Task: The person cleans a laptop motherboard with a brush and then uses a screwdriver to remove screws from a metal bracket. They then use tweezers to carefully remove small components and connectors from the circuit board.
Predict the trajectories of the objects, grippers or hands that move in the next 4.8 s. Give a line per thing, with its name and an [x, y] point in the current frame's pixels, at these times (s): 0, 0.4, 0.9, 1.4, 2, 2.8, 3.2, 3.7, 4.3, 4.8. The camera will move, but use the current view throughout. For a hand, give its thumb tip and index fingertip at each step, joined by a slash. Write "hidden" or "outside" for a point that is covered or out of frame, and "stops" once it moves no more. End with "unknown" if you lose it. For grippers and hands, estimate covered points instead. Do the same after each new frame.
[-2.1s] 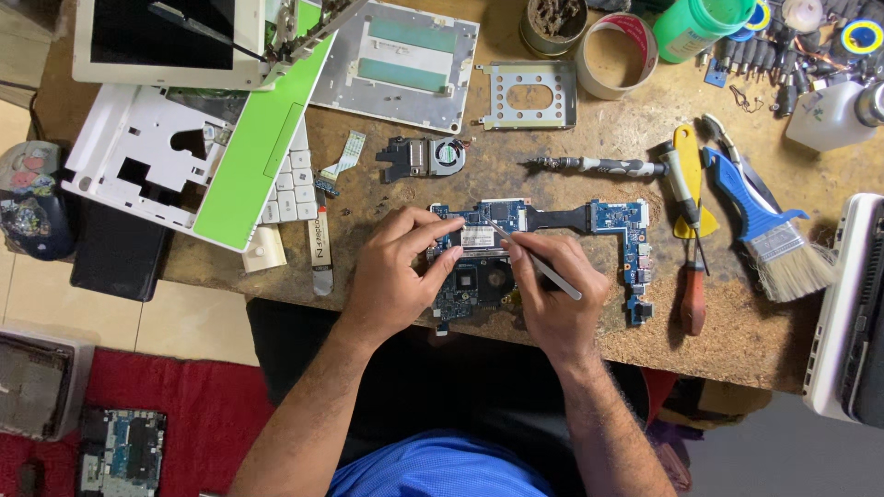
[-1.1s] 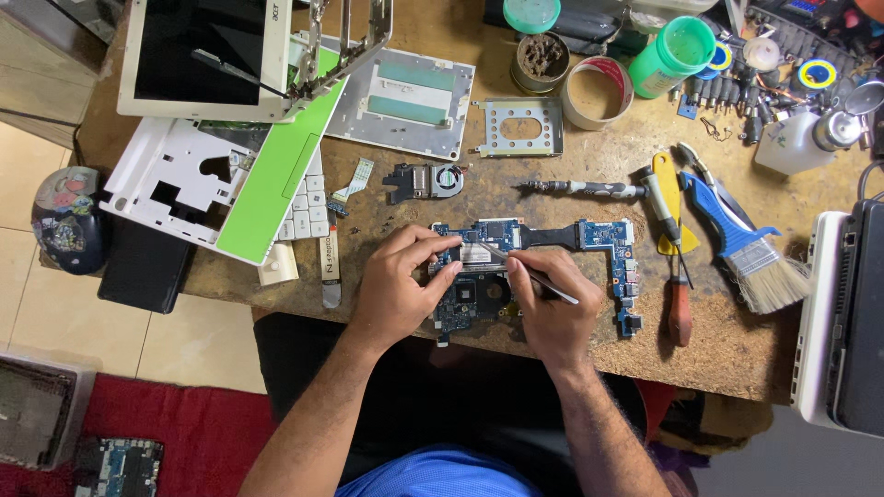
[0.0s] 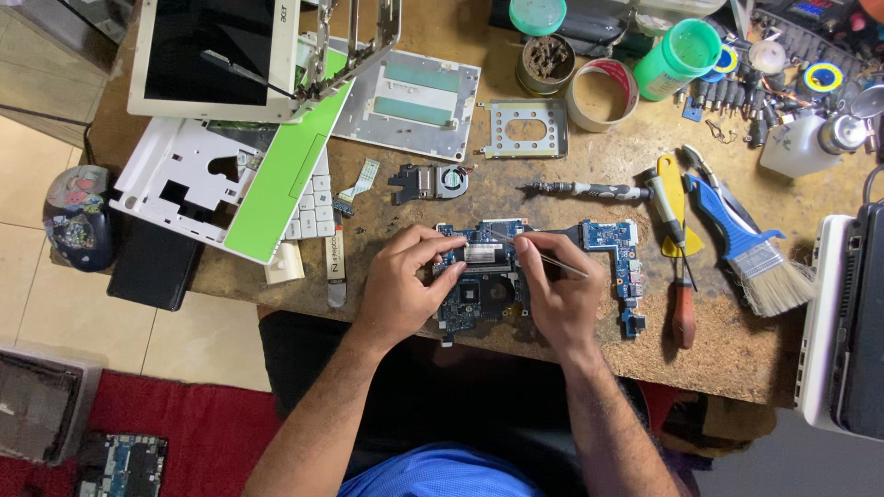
blue laptop motherboard: [503, 271] [503, 271] [503, 271] [503, 271] [503, 271] [503, 271] [503, 271] [503, 271] [522, 273] [539, 291]
silver metal tweezers: [541, 255] [561, 290] [517, 309] [518, 310] [536, 308] [550, 309] [561, 311] [561, 312] [657, 302] [716, 320]
left hand: [462, 264]/[467, 237] [452, 255]/[465, 238] [450, 256]/[464, 240] [451, 256]/[464, 241] [450, 256]/[464, 240] [449, 257]/[464, 241] [449, 256]/[463, 241] [449, 257]/[464, 242] [460, 353]/[468, 332] [447, 267]/[451, 256]
right hand: [524, 239]/[516, 238] [534, 266]/[523, 261] [484, 294]/[492, 292] [486, 293]/[493, 294] [508, 291]/[510, 294] [525, 293]/[530, 296] [537, 294]/[540, 295] [535, 291]/[539, 294] [621, 299]/[638, 282] [681, 289]/[749, 269]

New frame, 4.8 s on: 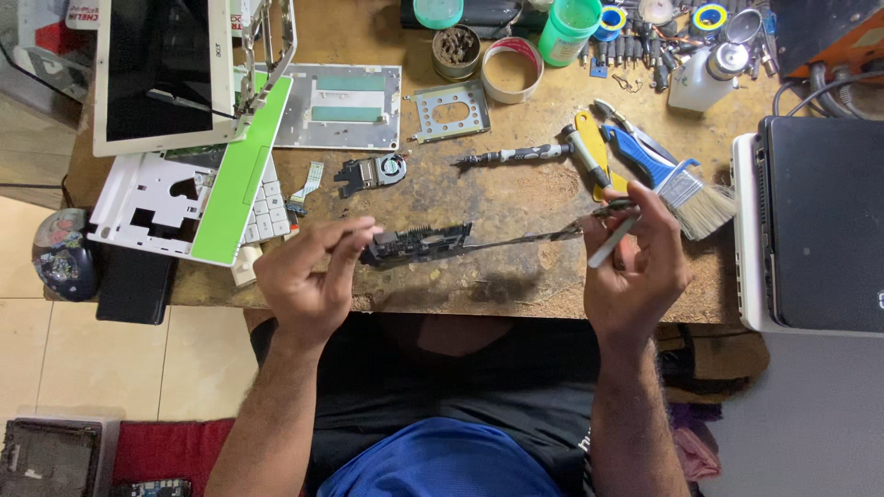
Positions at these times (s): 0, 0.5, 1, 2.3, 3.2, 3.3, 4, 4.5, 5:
blue laptop motherboard: [463, 242] [460, 263] [457, 263] [470, 256] stops
silver metal tweezers: [616, 236] [626, 251] [511, 264] [491, 289] [499, 295] [506, 290] [657, 188] [636, 206] [636, 206]
white and grey toothbrush: [631, 130] [631, 130] [631, 130] [631, 130] [631, 130] [631, 130] [631, 130] [615, 117] [764, 24]
left hand: [369, 229]/[373, 220] [388, 194]/[393, 217] [391, 214]/[383, 200] [441, 299]/[435, 244] [433, 279]/[430, 239] [432, 279]/[430, 237] [436, 263]/[434, 234] [434, 266]/[431, 233] [430, 264]/[427, 229]
right hand: [584, 216]/[631, 184] [622, 245]/[605, 211] [488, 252]/[490, 246] [469, 269]/[469, 267] [468, 272]/[476, 278] [480, 272]/[484, 276] [650, 181]/[650, 178] [622, 119]/[627, 122] [702, 64]/[743, 52]

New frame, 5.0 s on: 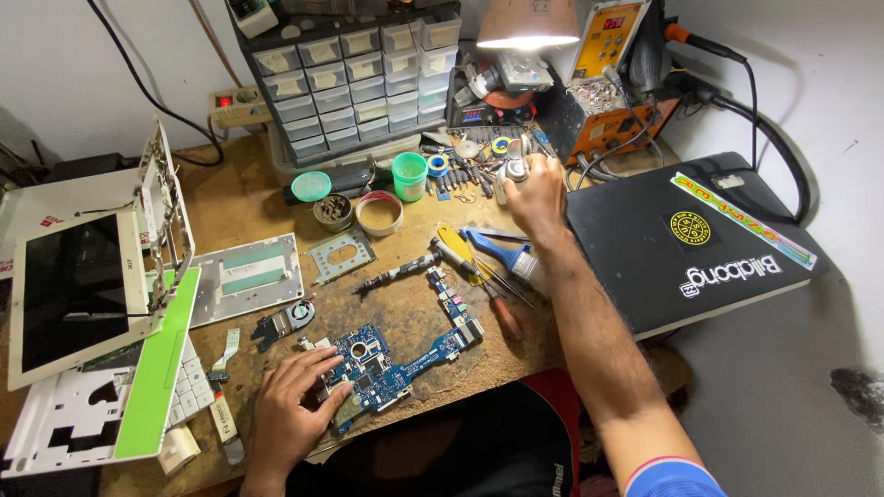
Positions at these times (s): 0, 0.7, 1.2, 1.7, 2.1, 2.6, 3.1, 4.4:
white and grey toothbrush: [525, 149] [430, 177] [444, 189] [454, 187] [454, 201] [451, 212] [424, 254] [401, 377]
white plastic dispenser bottle with metal cap: [510, 181] [426, 208] stops
right hand: [503, 179]/[524, 166] [418, 206]/[439, 194] [428, 188]/[452, 195] [451, 201]/[455, 188] [469, 217]/[461, 194] [459, 219]/[450, 206] [440, 261]/[429, 255] [413, 376]/[418, 379]

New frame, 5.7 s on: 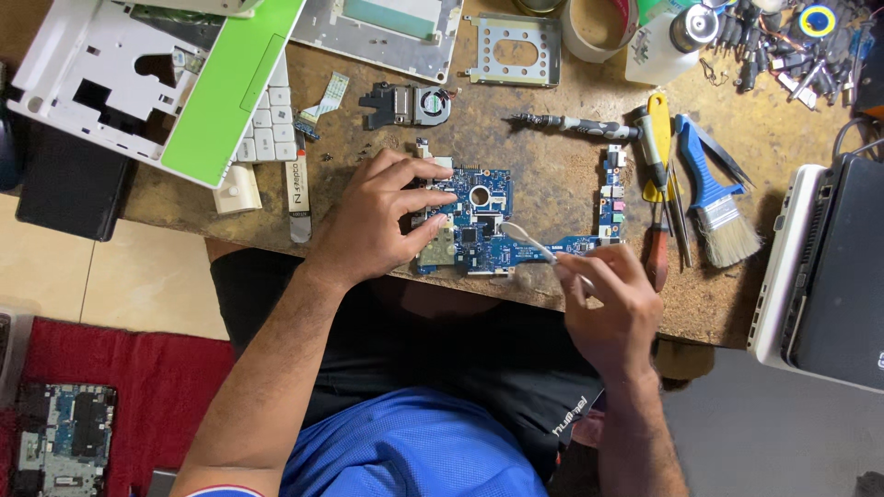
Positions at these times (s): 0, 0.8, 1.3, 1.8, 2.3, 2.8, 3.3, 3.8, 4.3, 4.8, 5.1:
white and grey toothbrush: [555, 260] [568, 275] [554, 287] [537, 289] [575, 290] [589, 278] [605, 288] [600, 278] [580, 249] [678, 277] [693, 265]
right hand: [559, 263]/[562, 263] [579, 286]/[572, 283] [559, 294]/[558, 296] [542, 295]/[540, 295] [576, 298]/[575, 303] [592, 287]/[591, 291] [604, 297]/[605, 301] [602, 291]/[605, 290] [564, 263]/[571, 267] [615, 307]/[638, 289] [651, 293]/[651, 277]

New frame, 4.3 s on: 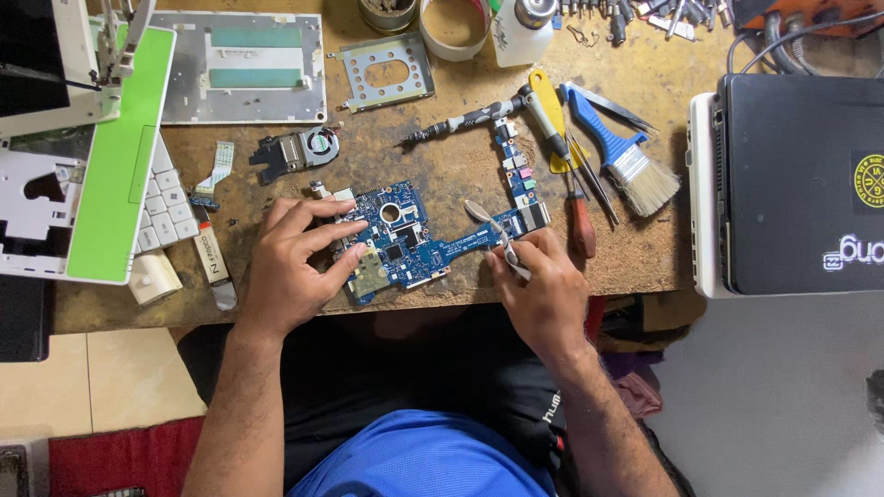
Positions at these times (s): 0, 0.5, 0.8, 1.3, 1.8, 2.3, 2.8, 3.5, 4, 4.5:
white and grey toothbrush: [504, 239] [604, 239] [614, 224] [525, 259] [540, 235] [540, 215] [547, 235] [574, 112] [587, 35] [431, 237]
left hand: [364, 244]/[365, 228] [363, 245]/[366, 230] [364, 245]/[365, 229] [365, 244]/[366, 228] [361, 244]/[363, 227] [361, 245]/[363, 228] [359, 245]/[362, 228] [360, 250]/[359, 223] [354, 238]/[350, 216] [348, 239]/[347, 216]
right hand: [492, 256]/[501, 258] [555, 285]/[570, 262] [584, 262]/[578, 247] [537, 273]/[523, 257] [551, 252]/[541, 235] [552, 232]/[541, 213] [551, 254]/[546, 233] [587, 137]/[580, 115] [590, 40]/[586, 24] [433, 249]/[420, 240]

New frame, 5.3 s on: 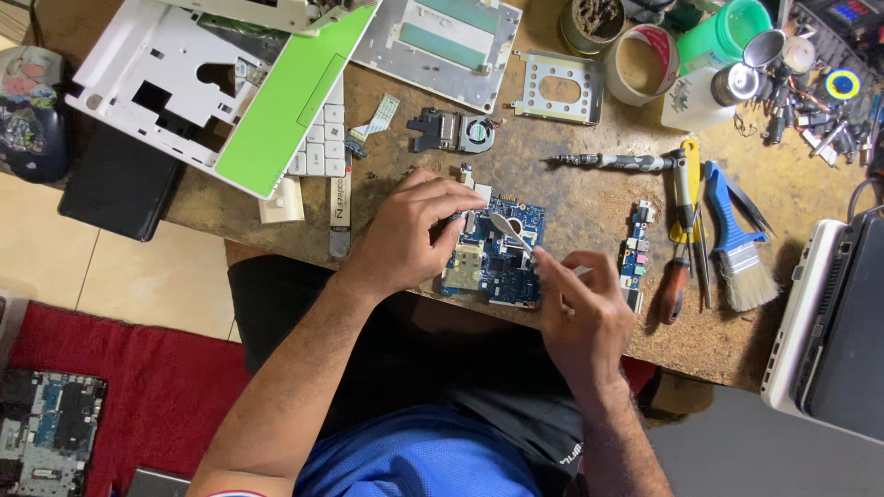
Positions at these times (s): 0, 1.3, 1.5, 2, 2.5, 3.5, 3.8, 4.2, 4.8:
white and grey toothbrush: [536, 254] [517, 232] [529, 248] [529, 248] [529, 248] [529, 248] [529, 248] [529, 248] [535, 237]
left hand: [464, 218]/[484, 206] [457, 219]/[484, 175] [444, 205]/[473, 180] [444, 199]/[468, 187] [446, 204]/[470, 193] [444, 202]/[467, 193] [443, 202]/[466, 193] [440, 203]/[463, 193] [451, 225]/[464, 182]
right hand: [551, 267]/[538, 251] [535, 243]/[527, 233] [576, 246]/[582, 219] unknown

